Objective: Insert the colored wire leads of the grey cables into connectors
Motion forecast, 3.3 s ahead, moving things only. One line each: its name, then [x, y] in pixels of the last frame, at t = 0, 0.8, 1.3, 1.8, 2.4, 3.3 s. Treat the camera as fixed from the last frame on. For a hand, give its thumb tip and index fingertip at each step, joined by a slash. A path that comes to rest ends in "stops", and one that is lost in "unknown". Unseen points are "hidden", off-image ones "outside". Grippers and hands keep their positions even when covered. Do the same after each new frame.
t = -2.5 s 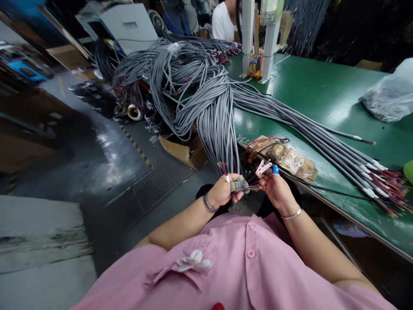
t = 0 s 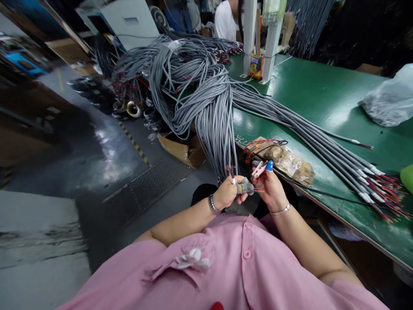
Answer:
grey cables with colored wire leads: [234, 180] [230, 184] [234, 185] [229, 186] [234, 189] [225, 185]
left hand: [253, 186]/[250, 192] [249, 183]/[247, 191] [252, 185]/[250, 192] [248, 184]/[246, 191] [254, 196]/[247, 200] [243, 182]/[243, 188]
right hand: [268, 163]/[258, 167] [266, 169]/[262, 174] [269, 164]/[259, 170] [268, 166]/[259, 170] [250, 188]/[251, 190] [250, 185]/[252, 187]

